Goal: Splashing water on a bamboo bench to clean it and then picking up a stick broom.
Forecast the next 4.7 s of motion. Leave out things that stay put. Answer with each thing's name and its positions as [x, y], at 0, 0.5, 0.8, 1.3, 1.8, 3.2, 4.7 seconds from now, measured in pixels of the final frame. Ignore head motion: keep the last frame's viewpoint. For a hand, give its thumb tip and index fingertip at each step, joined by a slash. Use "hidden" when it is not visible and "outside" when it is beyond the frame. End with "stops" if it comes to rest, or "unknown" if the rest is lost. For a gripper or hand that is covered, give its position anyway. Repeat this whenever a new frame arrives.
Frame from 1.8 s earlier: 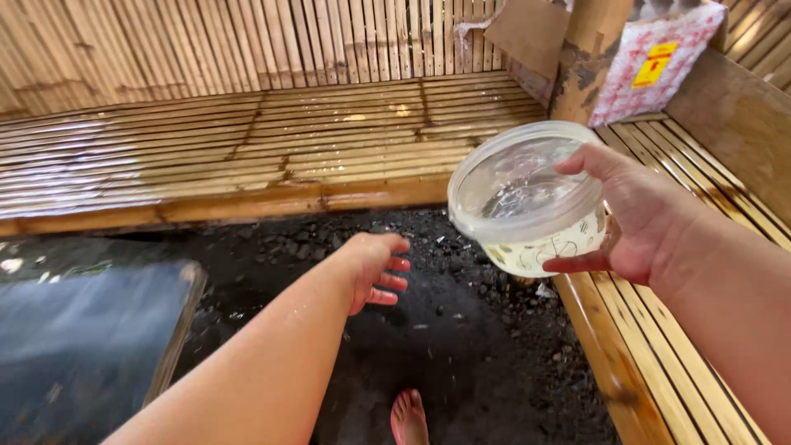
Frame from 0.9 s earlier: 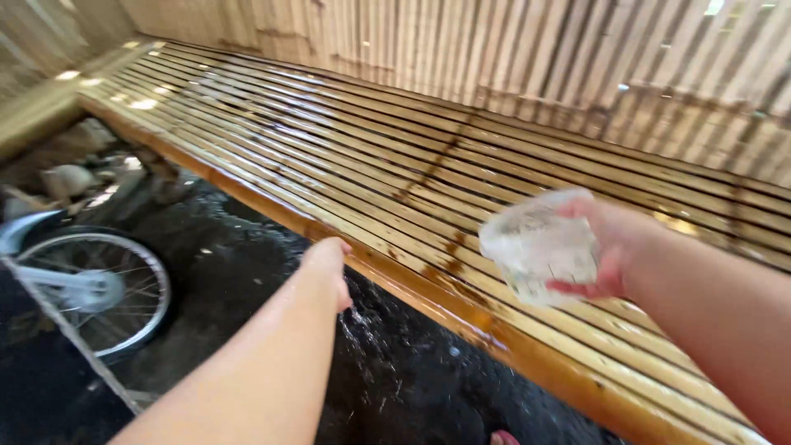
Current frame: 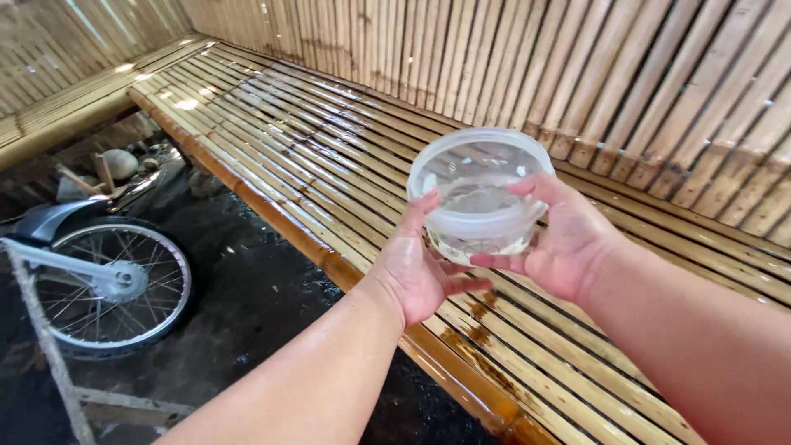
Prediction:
clear round plastic container: [480, 198] [300, 323] [258, 207] [261, 211] [263, 396] [270, 360] hidden
left hand: [434, 193]/[458, 209] [267, 319]/[298, 319] [229, 177]/[272, 194] [219, 208]/[255, 203] [227, 382]/[248, 387] [181, 374]/[263, 353] unknown
right hand: [515, 185]/[495, 185] [438, 187]/[460, 198] [442, 180]/[459, 192] [474, 176]/[481, 185] [473, 198]/[478, 206] [446, 307]/[444, 310] outside

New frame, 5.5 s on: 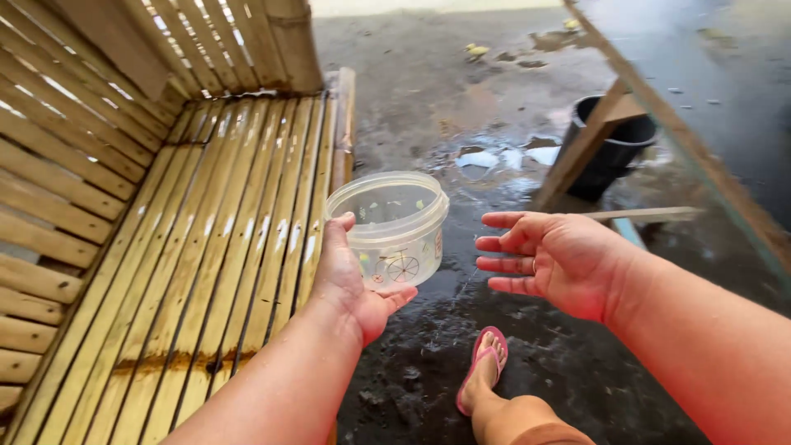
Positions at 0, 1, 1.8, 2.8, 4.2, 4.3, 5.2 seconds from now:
clear round plastic container: [389, 230] [456, 30] outside outside hidden hidden hidden
stick broom with black band: hidden hidden outside hidden [305, 136] [297, 127] outside
left hand: [348, 210]/[378, 233] [434, 1]/[440, 44] outside outside [286, 98]/[280, 108] [283, 91]/[279, 99] [298, 13]/[297, 33]
right hand: [506, 238]/[485, 223] [517, 8]/[503, 13] outside outside outside outside outside

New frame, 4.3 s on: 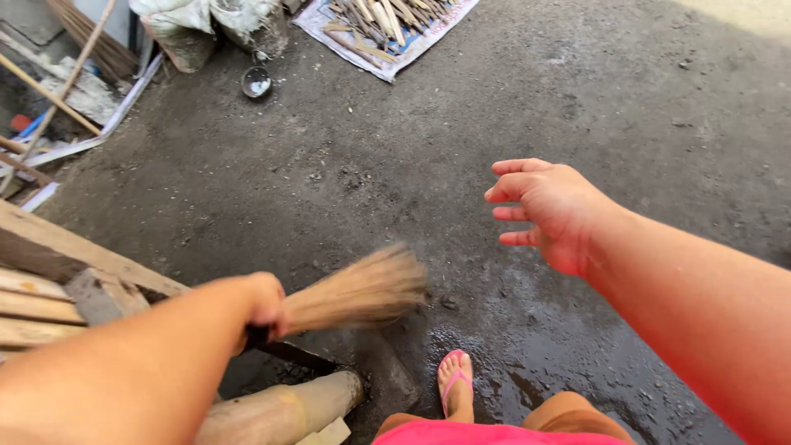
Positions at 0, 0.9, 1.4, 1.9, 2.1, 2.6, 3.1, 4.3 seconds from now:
stick broom with black band: [340, 299] [539, 167] [528, 208] [551, 92] [453, 154] [451, 67] [372, 83] [308, 37]
left hand: [280, 331]/[282, 320] [398, 215]/[391, 226] [447, 214]/[444, 225] [534, 77]/[557, 89] [449, 130]/[459, 144] [444, 41]/[433, 72] [401, 22]/[371, 66] outside/[285, 20]
right hand: [492, 191]/[490, 171] [554, 152]/[541, 171] [534, 192]/[534, 209] [521, 74]/[512, 92] [437, 122]/[432, 141] [434, 38]/[430, 59] [398, 8]/[389, 33] outside

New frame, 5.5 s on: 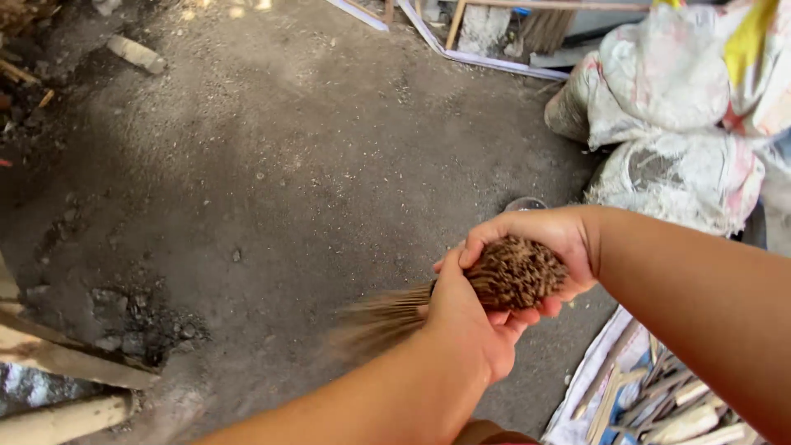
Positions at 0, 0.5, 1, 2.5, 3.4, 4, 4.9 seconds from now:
stick broom with black band: [433, 299] [301, 244] [287, 125] [336, 28] [321, 14] outside outside
left hand: [461, 241]/[487, 251] [315, 218]/[317, 225] [275, 112]/[305, 111] [348, 8]/[350, 28] outside/[319, 9] outside outside
right hand: [469, 252]/[446, 271] [311, 227]/[288, 237] [256, 113]/[270, 136] outside outside outside outside

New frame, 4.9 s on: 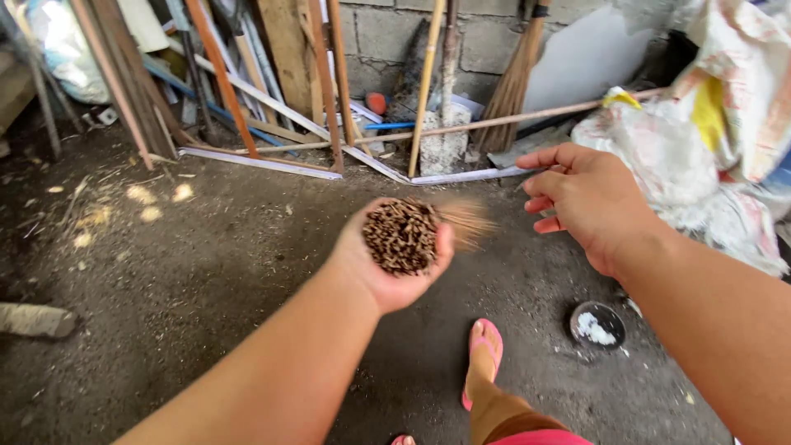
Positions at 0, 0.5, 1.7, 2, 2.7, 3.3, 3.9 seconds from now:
stick broom with black band: [420, 231] [359, 175] [462, 97] [256, 122] [181, 80] [159, 57] [125, 99]
left hand: [392, 211]/[418, 209] [348, 153]/[365, 158] [432, 89]/[446, 81] [213, 105]/[228, 103] [154, 85]/[193, 110] [207, 109]/[206, 144] [177, 159]/[178, 185]
right hand: [530, 185]/[521, 168] [565, 84]/[554, 76] [466, 19]/[457, 17] [334, 22]/[326, 23] [152, 69]/[175, 84] [150, 61]/[152, 73] [108, 113]/[121, 117]

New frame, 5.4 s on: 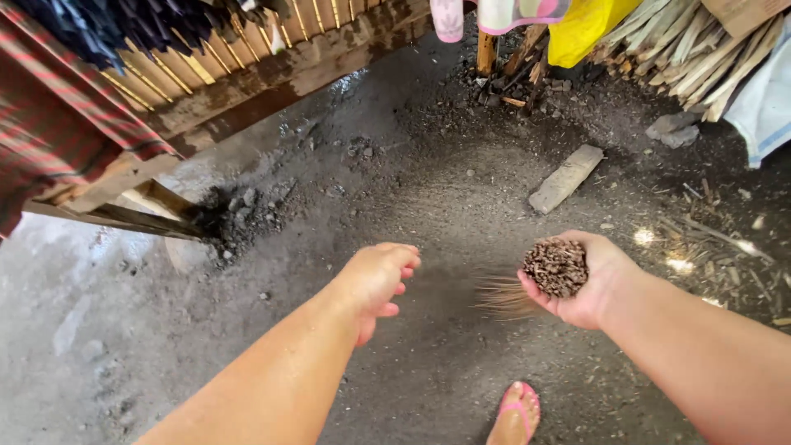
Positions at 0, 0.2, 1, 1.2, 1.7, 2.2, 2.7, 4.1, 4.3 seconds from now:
stick broom with black band: [539, 278] [534, 222] [453, 217] [458, 155] [491, 188] outside outside outside outside
left hand: [413, 259]/[416, 256] [448, 227]/[488, 265] [466, 194]/[464, 215] [439, 132]/[445, 159] [509, 170]/[513, 182] outside outside outside outside
right hand: [552, 240]/[534, 248] [515, 194]/[501, 206] [567, 129]/[572, 131] [556, 120]/[555, 117] [591, 220]/[598, 216] outside outside outside outside

